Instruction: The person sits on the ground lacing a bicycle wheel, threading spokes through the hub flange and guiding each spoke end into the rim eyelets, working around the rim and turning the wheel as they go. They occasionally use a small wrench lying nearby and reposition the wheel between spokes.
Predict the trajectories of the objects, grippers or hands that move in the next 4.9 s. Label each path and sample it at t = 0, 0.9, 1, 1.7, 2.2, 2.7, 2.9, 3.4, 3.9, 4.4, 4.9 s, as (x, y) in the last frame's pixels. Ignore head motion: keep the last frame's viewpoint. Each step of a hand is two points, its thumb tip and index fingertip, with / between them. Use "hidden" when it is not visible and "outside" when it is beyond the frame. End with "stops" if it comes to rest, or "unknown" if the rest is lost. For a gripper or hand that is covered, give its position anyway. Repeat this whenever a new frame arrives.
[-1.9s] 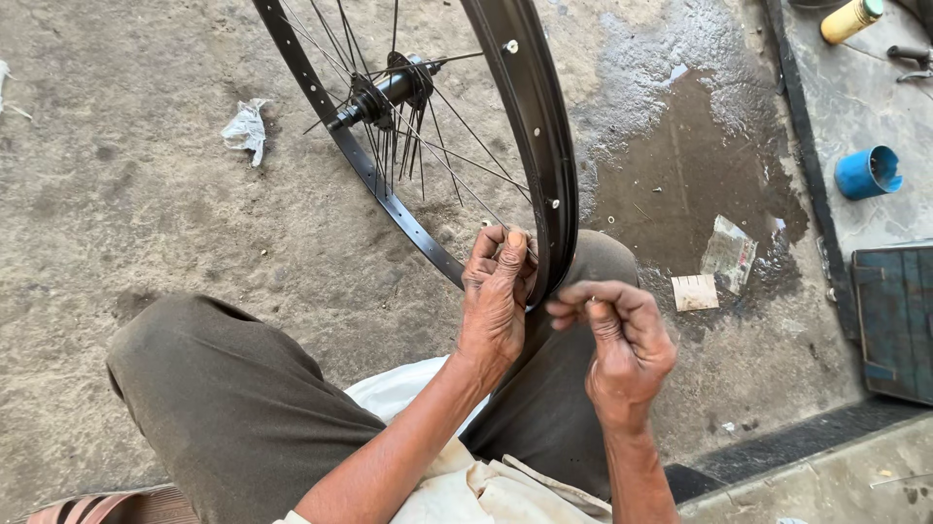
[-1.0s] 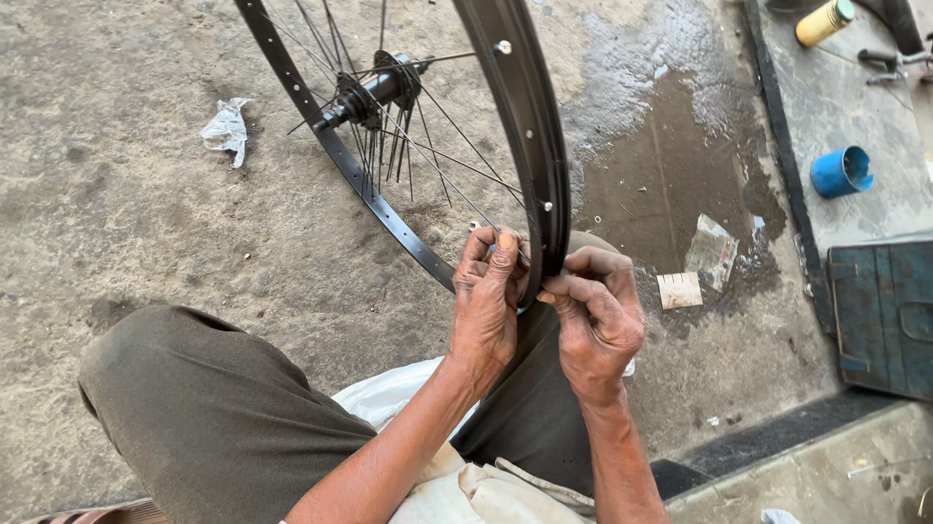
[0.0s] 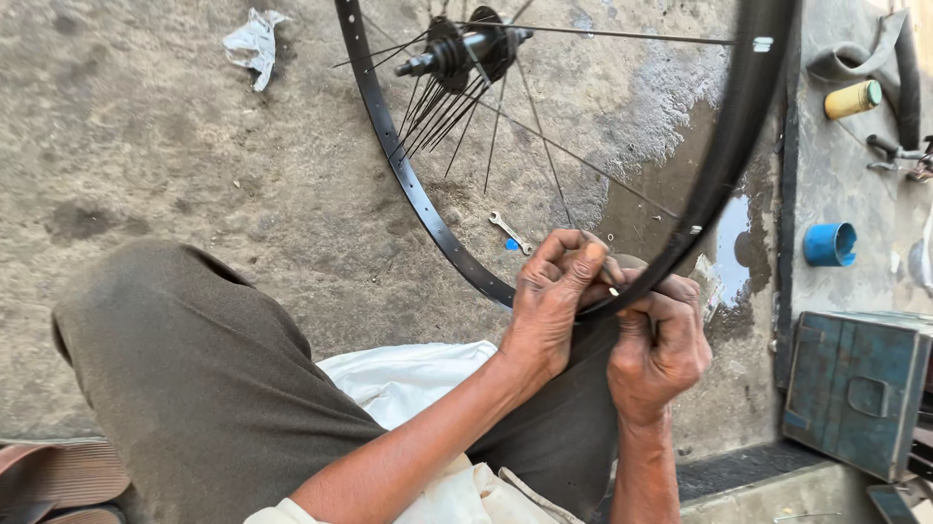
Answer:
black bicycle wheel with hub and spokes: (466, 51) (506, 53) (500, 56) (497, 44) (494, 43) (496, 36) (499, 33) (500, 28) (504, 18) outside outside
small silver spoke nipple: (614, 291) (667, 330) (667, 337) (651, 310) (647, 300) (636, 287) (630, 280) (619, 276) hidden hidden hidden
left hand: (594, 247)/(596, 248) (644, 281)/(648, 282) (641, 287)/(649, 289) (625, 261)/(636, 258) (627, 251)/(633, 252) (623, 250)/(618, 245) (620, 245)/(606, 232) (619, 256)/(618, 242) (615, 274)/(625, 258) (623, 241)/(632, 232) (622, 224)/(633, 217)
right hand: (617, 284)/(630, 294) (673, 320)/(695, 338) (673, 327)/(697, 343) (659, 309)/(678, 312) (653, 292)/(676, 307) (644, 284)/(677, 282) (644, 274)/(667, 271) (630, 274)/(646, 264) (630, 277)/(646, 263) (638, 248)/(658, 221) (637, 235)/(660, 206)

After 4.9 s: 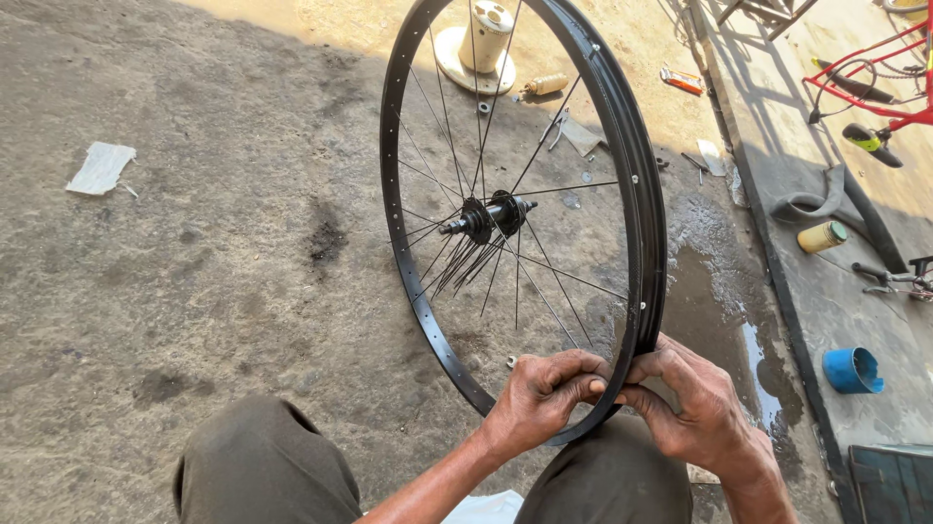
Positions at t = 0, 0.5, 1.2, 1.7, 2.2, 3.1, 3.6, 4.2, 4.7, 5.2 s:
black bicycle wheel with hub and spokes: (490, 217) (483, 217) (454, 231) (471, 225) (466, 228) stops
left hand: (605, 381)/(614, 374) (611, 381)/(615, 378) (603, 386)/(607, 382) (604, 394)/(611, 390) (603, 396)/(608, 385) (566, 349)/(570, 345) (585, 353)/(582, 357) (588, 352)/(586, 359) (591, 348)/(591, 357) (597, 347)/(599, 358)
right hand: (617, 391)/(628, 370) (657, 385)/(658, 382) (454, 217)/(451, 210) (466, 211)/(467, 215) (460, 213)/(461, 218) (461, 214)/(464, 213) (456, 214)/(456, 211) (686, 317)/(680, 320) (630, 396)/(633, 384) (628, 395)/(638, 390)

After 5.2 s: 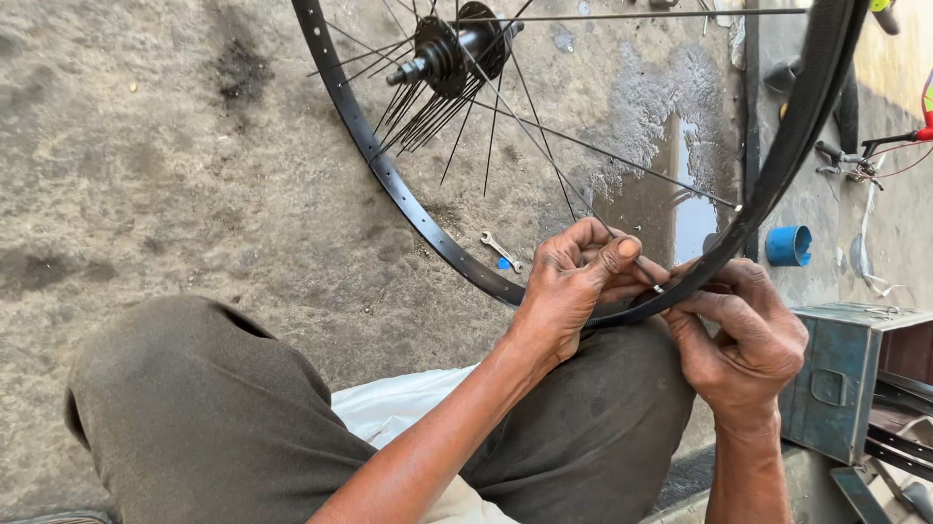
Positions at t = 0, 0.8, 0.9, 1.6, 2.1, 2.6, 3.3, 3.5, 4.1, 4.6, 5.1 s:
black bicycle wheel with hub and spokes: (458, 52) (455, 50) (458, 46) (456, 47) (460, 47) (450, 46) (478, 32) (485, 32) (500, 31) (523, 37) (527, 38)
left hand: (632, 240)/(627, 252) (629, 233)/(626, 245) (626, 233)/(623, 245) (624, 235)/(622, 244) (612, 241)/(602, 247) (645, 279)/(644, 266) (618, 249)/(613, 249) (614, 241)/(611, 240) (614, 238)/(609, 239) (609, 241)/(602, 240) (617, 246)/(611, 245)
right hand: (659, 297)/(677, 294) (666, 283)/(717, 253) (667, 282)/(710, 226) (550, 178)/(555, 193) (554, 177)/(558, 192) (550, 177)/(553, 192) (542, 162)/(539, 173) (542, 161)/(537, 171) (543, 154)/(541, 166) (540, 149)/(538, 167) (536, 149)/(533, 164)

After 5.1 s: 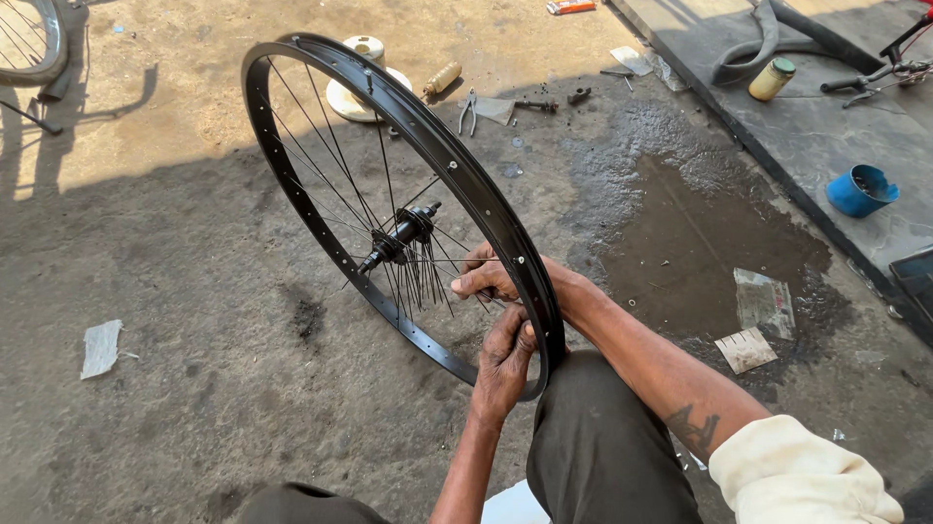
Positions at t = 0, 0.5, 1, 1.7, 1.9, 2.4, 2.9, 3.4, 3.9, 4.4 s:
black bicycle wheel with hub and spokes: (401, 236) (395, 238) (398, 239) (398, 240) (398, 239) (394, 242) (397, 239) (362, 233) (384, 230) (385, 234)
left hand: (537, 326)/(546, 324) (536, 323)/(545, 319) (543, 329)/(550, 320) (543, 331)/(553, 320) (549, 327)/(555, 318) (547, 326)/(560, 324) (532, 324)/(549, 317) (476, 283)/(496, 269) (522, 281)/(540, 277) (555, 280)/(571, 266)
right hand: (452, 288)/(463, 295) (454, 287)/(465, 293) (460, 287)/(471, 295) (461, 285)/(470, 294) (463, 286)/(470, 291) (461, 289)/(471, 293) (442, 165)/(470, 87) (376, 110)/(367, 46) (433, 126)/(424, 61) (471, 140)/(457, 71)

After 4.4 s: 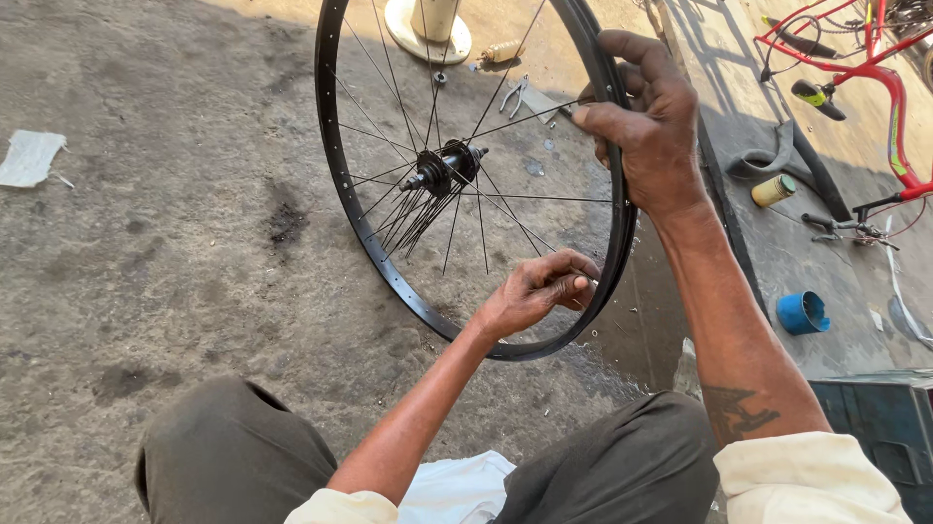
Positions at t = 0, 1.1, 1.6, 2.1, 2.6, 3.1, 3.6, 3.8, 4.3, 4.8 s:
black bicycle wheel with hub and spokes: (446, 167) (451, 173) (459, 185) (453, 196) (460, 193) (454, 197) (433, 211) (428, 213) (406, 218) (405, 239)
left hand: (583, 279)/(596, 272) (607, 294)/(601, 288) (404, 211)/(386, 197) (440, 231)/(422, 229) (452, 234)/(430, 198) (458, 234)/(414, 187) (446, 246)/(438, 227) (434, 254)/(433, 235) (387, 256)/(381, 252) (392, 268)/(382, 270)
right hand: (584, 114)/(602, 43) (605, 132)/(621, 77) (610, 174)/(634, 112) (641, 203)/(673, 144) (672, 214)/(694, 174) (637, 221)/(667, 161) (632, 237)/(664, 171) (662, 235)/(699, 168) (606, 225)/(607, 205) (541, 256)/(540, 246)

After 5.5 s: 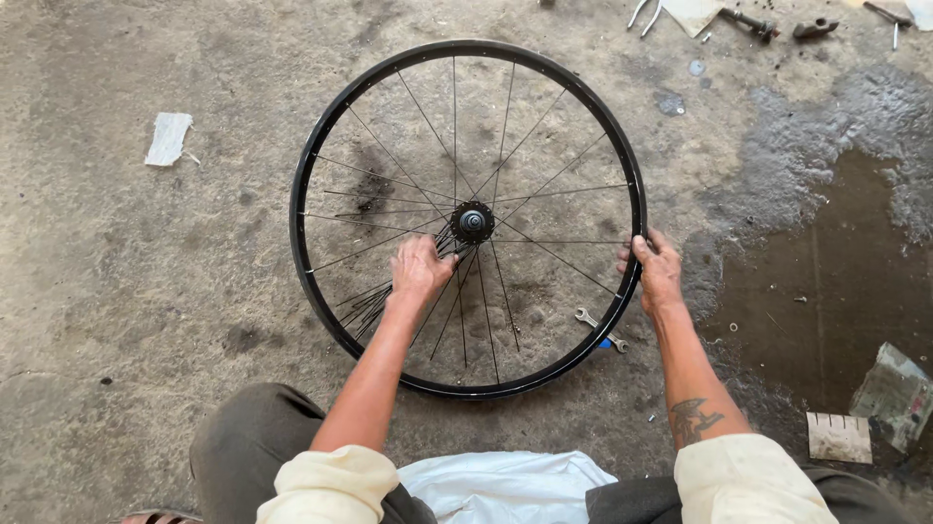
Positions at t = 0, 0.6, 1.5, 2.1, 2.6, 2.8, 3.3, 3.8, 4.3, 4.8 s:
left hand: (460, 258)/(434, 251) (290, 152)/(282, 162) (304, 155)/(314, 207) (299, 166)/(308, 212) (290, 177)/(300, 216) (308, 191)/(286, 196) (445, 260)/(428, 242) (448, 253)/(446, 245) (435, 246)/(442, 237) (431, 242)/(433, 230)
right hand: (636, 234)/(635, 220) (536, 228)/(539, 220) (638, 246)/(637, 241) (661, 241)/(659, 234) (647, 249)/(633, 252) (650, 251)/(642, 242) (631, 264)/(638, 253) (480, 249)/(481, 231) (474, 241)/(473, 239) (530, 302)/(526, 301)

